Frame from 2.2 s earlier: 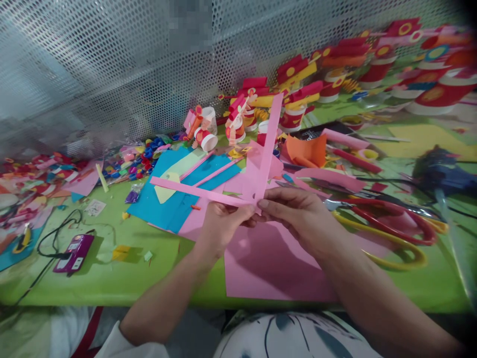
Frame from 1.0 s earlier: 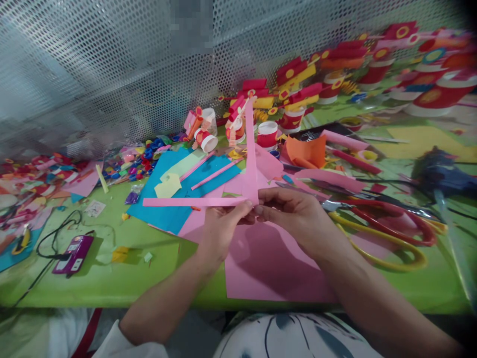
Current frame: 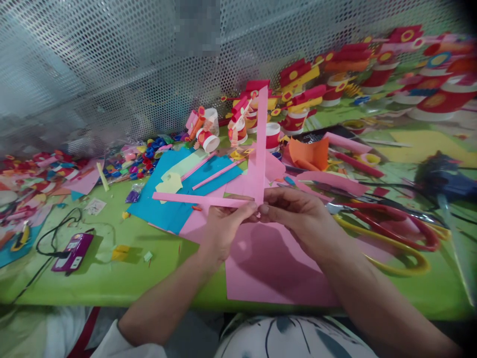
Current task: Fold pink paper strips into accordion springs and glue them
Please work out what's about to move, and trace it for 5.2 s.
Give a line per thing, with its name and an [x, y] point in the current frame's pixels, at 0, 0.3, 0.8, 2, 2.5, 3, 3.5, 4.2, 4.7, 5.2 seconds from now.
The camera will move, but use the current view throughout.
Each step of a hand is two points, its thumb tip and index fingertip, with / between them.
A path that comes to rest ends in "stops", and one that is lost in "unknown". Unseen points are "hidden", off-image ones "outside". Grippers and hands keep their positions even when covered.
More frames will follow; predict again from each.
left hand: [257, 202]/[256, 204] [256, 203]/[257, 207] [257, 202]/[258, 204] [255, 201]/[255, 202] [266, 209]/[264, 206] [261, 206]/[259, 209] [265, 209]/[264, 215] [268, 210]/[264, 213] [264, 207]/[263, 204] [260, 202]/[257, 206]
right hand: [259, 208]/[258, 197] [260, 210]/[264, 201] [263, 206]/[264, 202] [258, 202]/[257, 203] [265, 204]/[267, 203] [260, 205]/[260, 209] [264, 202]/[263, 207] [264, 200]/[265, 207] [266, 199]/[264, 204] [263, 204]/[263, 213]

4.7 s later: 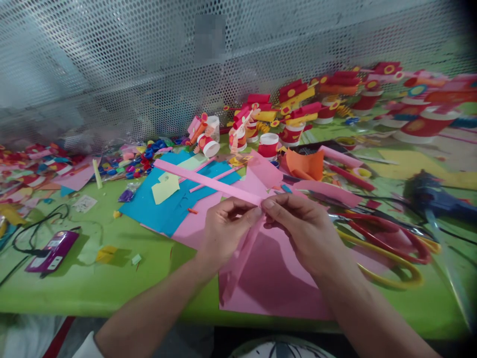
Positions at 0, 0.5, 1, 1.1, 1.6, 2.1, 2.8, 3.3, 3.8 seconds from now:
joined pink paper strips: [262, 203] [260, 209] [256, 207] [255, 206] [259, 204] [260, 206] [255, 210] [251, 211] [246, 221]
left hand: [262, 209]/[261, 207] [259, 204]/[255, 209] [257, 199]/[254, 207] [253, 198]/[251, 205] [260, 206]/[257, 205] [259, 206]/[260, 206] [256, 202]/[252, 212] [253, 200]/[249, 212] [256, 213]/[248, 220]
right hand: [265, 202]/[262, 207] [261, 206]/[261, 216] [259, 212]/[255, 211] [255, 218]/[251, 209] [259, 207]/[257, 213] [264, 204]/[262, 217] [251, 211]/[257, 220] [249, 213]/[250, 218] unknown

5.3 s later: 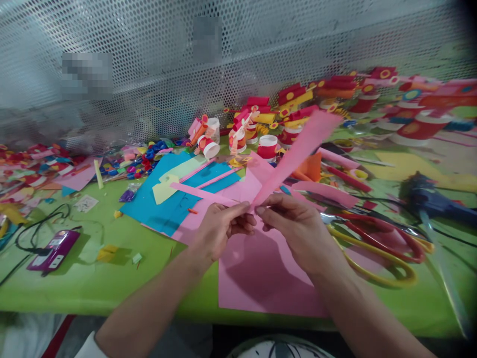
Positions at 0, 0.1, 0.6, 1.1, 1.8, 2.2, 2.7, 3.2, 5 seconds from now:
joined pink paper strips: [253, 207] [252, 207] [252, 207] [253, 203] [254, 204] [256, 205] [263, 206] [261, 209] [256, 208]
left hand: [253, 202]/[254, 215] [252, 200]/[254, 213] [255, 202]/[256, 207] [256, 202]/[258, 202] [257, 204]/[260, 205] [257, 206]/[263, 206] [258, 207]/[262, 210] [259, 203]/[260, 209] [254, 204]/[254, 205]
right hand: [256, 209]/[256, 207] [257, 208]/[255, 206] [264, 207]/[253, 205] [257, 205]/[254, 202] [256, 204]/[256, 206] [257, 207]/[260, 209] [264, 202]/[269, 212] [261, 210]/[266, 212] [256, 209]/[255, 217]

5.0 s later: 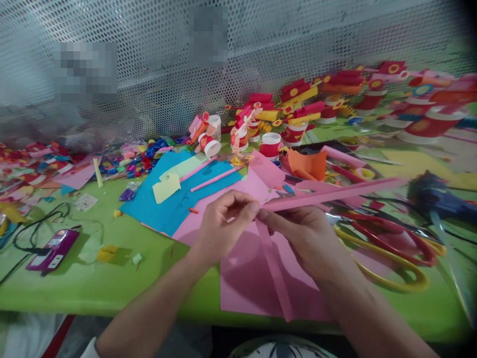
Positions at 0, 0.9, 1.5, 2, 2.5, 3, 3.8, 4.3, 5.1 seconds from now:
joined pink paper strips: [260, 209] [252, 216] [247, 200] [253, 202] [256, 206] stops
left hand: [258, 204]/[258, 206] [252, 211]/[251, 219] [248, 191]/[245, 203] [251, 195]/[252, 206] [257, 207]/[256, 208] [254, 204]/[256, 209] [257, 203]/[257, 200] [259, 206]/[258, 200] [260, 206]/[258, 204]
right hand: [259, 210]/[258, 218] [251, 216]/[254, 223] [254, 214]/[250, 204] [256, 207]/[258, 216] [258, 207]/[260, 214] [259, 208]/[261, 212] [267, 211]/[255, 205] [260, 210]/[259, 204] [259, 210]/[259, 215]

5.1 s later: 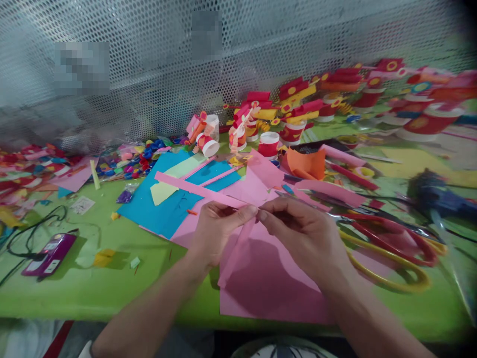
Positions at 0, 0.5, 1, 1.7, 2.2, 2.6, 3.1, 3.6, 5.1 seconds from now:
joined pink paper strips: [256, 210] [258, 209] [255, 210] [260, 208] [258, 212] [256, 211] [258, 211] [249, 205] [241, 202]
left hand: [258, 208]/[257, 206] [259, 208]/[260, 209] [256, 206]/[259, 209] [252, 209]/[259, 210] [255, 210]/[255, 212] [257, 206]/[255, 212] [256, 206]/[259, 215] [244, 199]/[246, 209] [240, 189]/[241, 203]
right hand: [258, 212]/[258, 216] [260, 210]/[261, 216] [257, 211]/[259, 218] [262, 206]/[265, 217] [259, 211]/[263, 221] [260, 208]/[263, 221] [259, 208]/[262, 216] [246, 232]/[252, 210] [260, 207]/[250, 207]

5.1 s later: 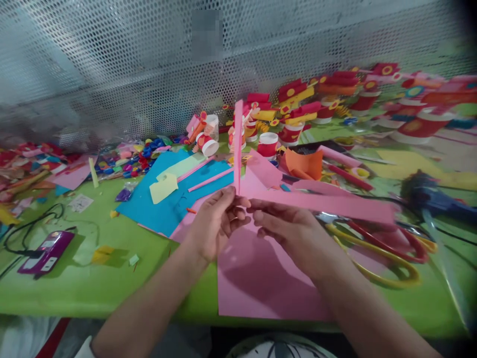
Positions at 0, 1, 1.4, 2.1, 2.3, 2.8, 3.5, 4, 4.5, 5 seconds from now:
joined pink paper strips: [241, 200] [259, 207] [275, 210] [287, 215] [283, 214] [278, 211] [286, 212] stops
left hand: [240, 187]/[241, 201] [259, 205]/[256, 214] [276, 214]/[275, 218] [292, 213]/[287, 213] [287, 211]/[282, 216] [281, 206]/[280, 206] [290, 210]/[291, 207] [291, 208]/[287, 215] [295, 220]/[291, 218] [279, 211]/[286, 217]
right hand: [259, 205]/[249, 205] [260, 210]/[259, 203] [278, 214]/[278, 217] [290, 215]/[286, 212] [287, 218]/[284, 212] [286, 219]/[279, 209] [288, 215]/[287, 216] [287, 213]/[288, 223] [290, 211]/[291, 222] [293, 209]/[293, 224]

